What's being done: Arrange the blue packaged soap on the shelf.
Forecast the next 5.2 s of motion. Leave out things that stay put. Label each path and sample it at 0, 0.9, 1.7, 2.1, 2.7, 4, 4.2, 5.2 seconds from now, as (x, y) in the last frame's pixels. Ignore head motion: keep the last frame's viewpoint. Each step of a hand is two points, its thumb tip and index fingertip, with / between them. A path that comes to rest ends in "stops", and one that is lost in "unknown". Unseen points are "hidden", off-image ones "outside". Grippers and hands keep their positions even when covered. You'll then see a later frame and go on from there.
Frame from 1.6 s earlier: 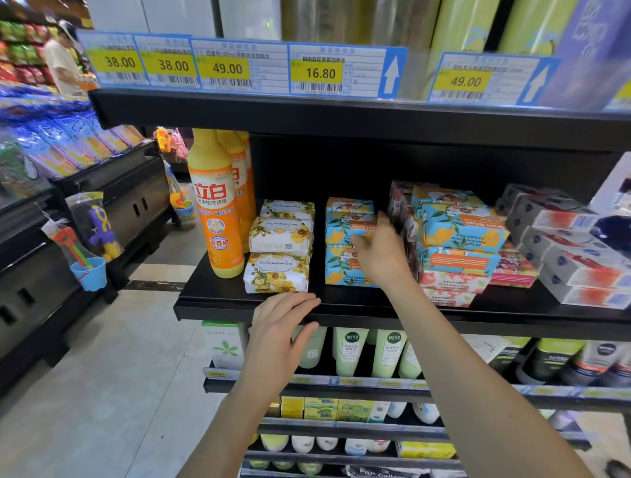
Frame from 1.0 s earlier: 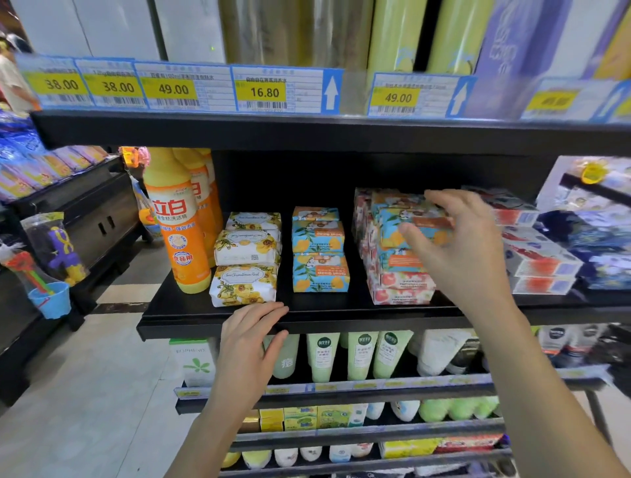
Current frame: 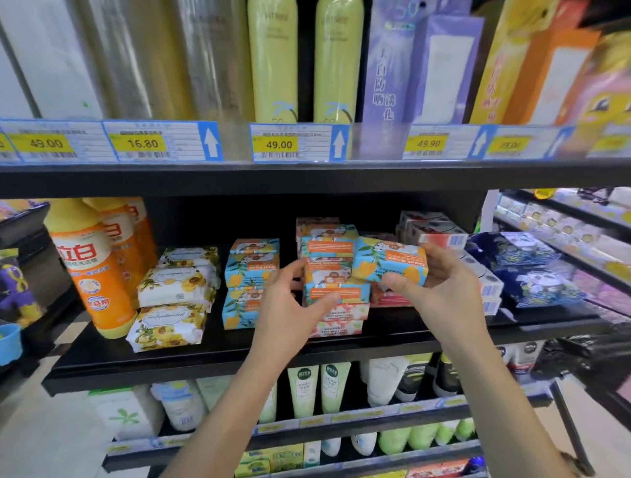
blue and orange soap pack: (389, 262) (343, 273) (245, 293) (254, 292) (248, 295) stops
blue and orange soap pack: (335, 283) (249, 305) (141, 348) (148, 345) (186, 339) (246, 252) (250, 253) (250, 248)
left hand: (337, 293)/(306, 256) (251, 327)/(217, 288) (142, 376)/(106, 333) (145, 373)/(117, 328) (178, 371)/(159, 318) (218, 371)/(228, 347) stops
right hand: (384, 278)/(414, 247) (338, 294)/(368, 254) (237, 306)/(276, 274) (261, 304)/(282, 273) (197, 365)/(227, 290) (256, 258)/(270, 248) (268, 260)/(273, 237) (324, 252)/(354, 223)

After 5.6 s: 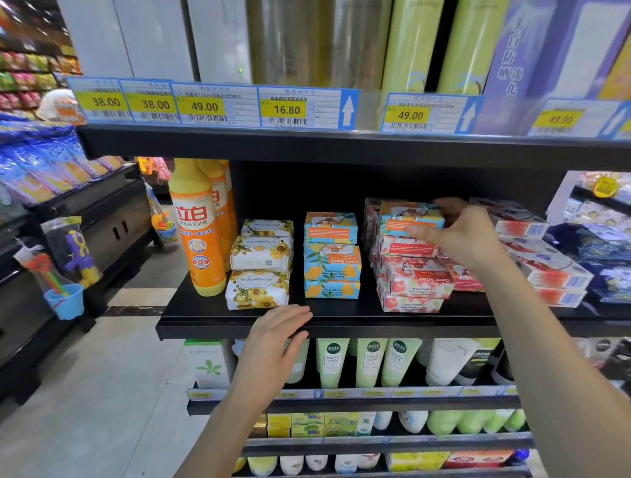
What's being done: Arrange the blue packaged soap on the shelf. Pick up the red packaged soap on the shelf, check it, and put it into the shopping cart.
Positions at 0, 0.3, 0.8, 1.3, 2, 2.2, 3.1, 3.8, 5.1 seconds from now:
blue and orange soap pack: (411, 219) (353, 228) (332, 244) stops
red and white Goat Soap pack: (407, 245) (407, 245) (407, 245) (407, 245) (407, 245) (415, 237) (436, 240) (450, 293) (444, 283)
left hand: (304, 333)/(311, 312) (303, 333)/(310, 312) (303, 333)/(312, 313) (304, 333)/(313, 313) (331, 340)/(332, 314) (341, 336)/(339, 312) (352, 322)/(356, 303) (424, 301)/(402, 282) (428, 289)/(398, 263)
right hand: (407, 229)/(433, 202) (351, 244)/(376, 210) (328, 254)/(351, 227) (332, 254)/(351, 237) (414, 248)/(433, 221) (412, 252)/(424, 225) (433, 264)/(452, 224) (476, 308)/(464, 266) (457, 320)/(454, 281)

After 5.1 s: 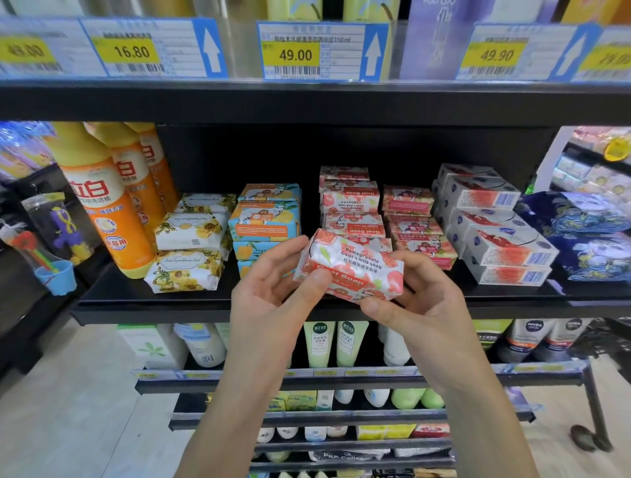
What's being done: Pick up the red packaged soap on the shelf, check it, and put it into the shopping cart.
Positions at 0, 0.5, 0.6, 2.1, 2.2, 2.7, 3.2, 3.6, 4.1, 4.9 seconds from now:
red and white Goat Soap pack: (350, 267) (342, 271) (344, 273) (350, 286) (351, 284) (351, 272) (353, 269) (355, 276) (356, 278) (410, 296)
left hand: (333, 275)/(312, 243) (320, 269)/(306, 245) (321, 274)/(306, 242) (321, 300)/(313, 256) (321, 300)/(314, 256) (323, 275)/(329, 271) (333, 282)/(325, 256) (337, 293)/(324, 250) (333, 290)/(325, 252) (354, 307)/(336, 263)
right hand: (368, 309)/(378, 262) (353, 298)/(367, 250) (362, 288)/(366, 252) (376, 298)/(370, 268) (375, 297)/(371, 266) (376, 295)/(376, 253) (381, 275)/(374, 244) (381, 282)/(375, 249) (370, 308)/(386, 250) (393, 325)/(401, 260)

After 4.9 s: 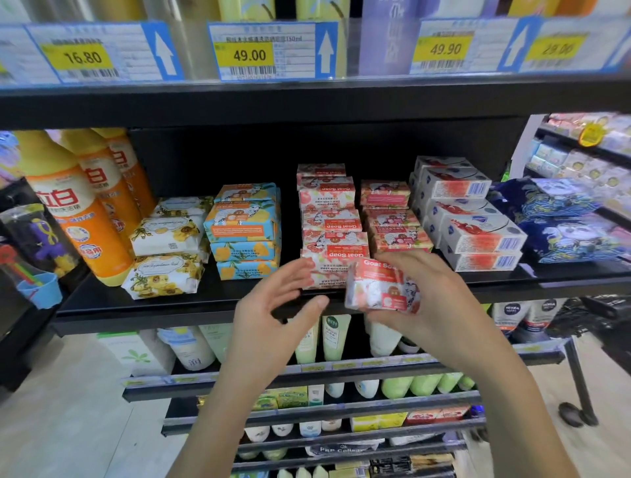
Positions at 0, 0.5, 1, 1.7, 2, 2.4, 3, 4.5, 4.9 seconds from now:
red and white Goat Soap pack: (383, 287) (410, 271) (402, 265) (433, 263) stops
red and white Goat Soap pack: (335, 251) (335, 251) (335, 251) (336, 254) (343, 258) (364, 277) (385, 281) (406, 282) (410, 289)
left hand: (328, 301)/(310, 258) (303, 305)/(294, 287) (304, 306)/(295, 286) (306, 304)/(297, 284) (297, 294)/(290, 263) (342, 283)/(334, 268) (362, 291)/(346, 264) (399, 297)/(367, 250) (373, 280)/(386, 276)
right hand: (369, 315)/(375, 252) (403, 294)/(397, 235) (390, 284)/(392, 235) (337, 274)/(348, 218) (347, 283)/(353, 227) (369, 306)/(374, 247) (412, 284)/(397, 260) (428, 288)/(409, 268) (437, 317)/(429, 257)

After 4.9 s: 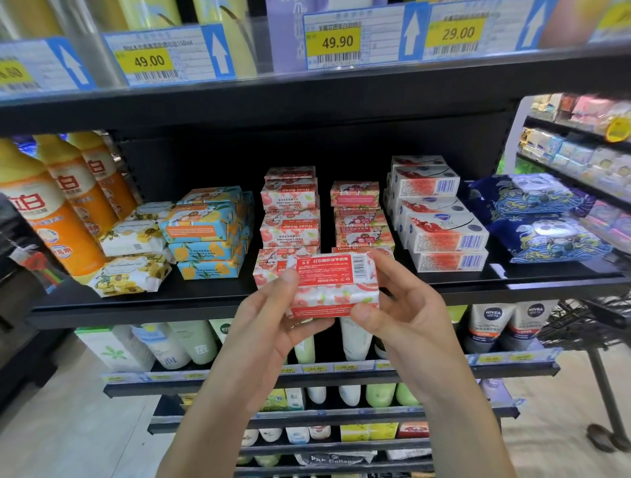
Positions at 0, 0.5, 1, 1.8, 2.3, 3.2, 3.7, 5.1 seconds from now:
red and white Goat Soap pack: (333, 285) (342, 296) (345, 299) (331, 306) (360, 313) outside outside outside
left hand: (293, 276)/(321, 273) (316, 304)/(319, 274) (323, 302)/(320, 281) (311, 287)/(307, 274) (330, 296)/(339, 283) (569, 464)/(568, 457) outside outside
right hand: (354, 313)/(361, 253) (363, 301)/(358, 272) (366, 306)/(364, 266) (350, 312)/(341, 293) (370, 313)/(353, 306) outside outside outside

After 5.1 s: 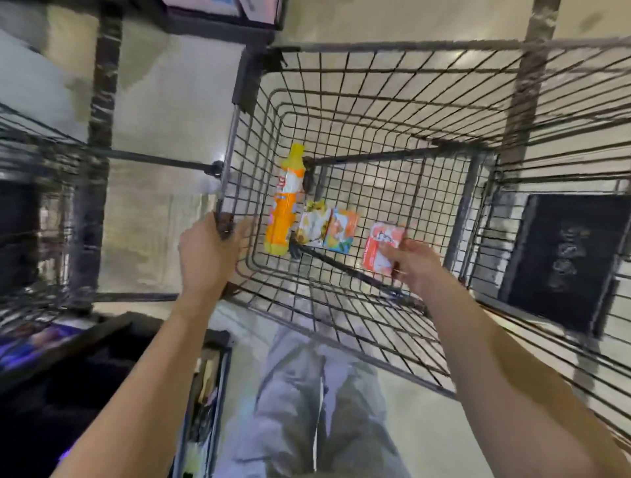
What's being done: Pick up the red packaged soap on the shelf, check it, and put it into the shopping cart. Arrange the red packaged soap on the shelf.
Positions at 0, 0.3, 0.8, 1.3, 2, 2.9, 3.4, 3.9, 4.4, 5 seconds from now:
red and white Goat Soap pack: (383, 248) (369, 243) (368, 238) hidden hidden hidden hidden hidden hidden hidden
left hand: (245, 218)/(234, 229) (242, 212)/(233, 227) (235, 223)/(226, 218) (186, 432)/(188, 451) outside outside unknown
right hand: (378, 249)/(384, 246) (366, 242)/(371, 240) (370, 246)/(380, 236) (330, 354)/(309, 333) outside outside unknown

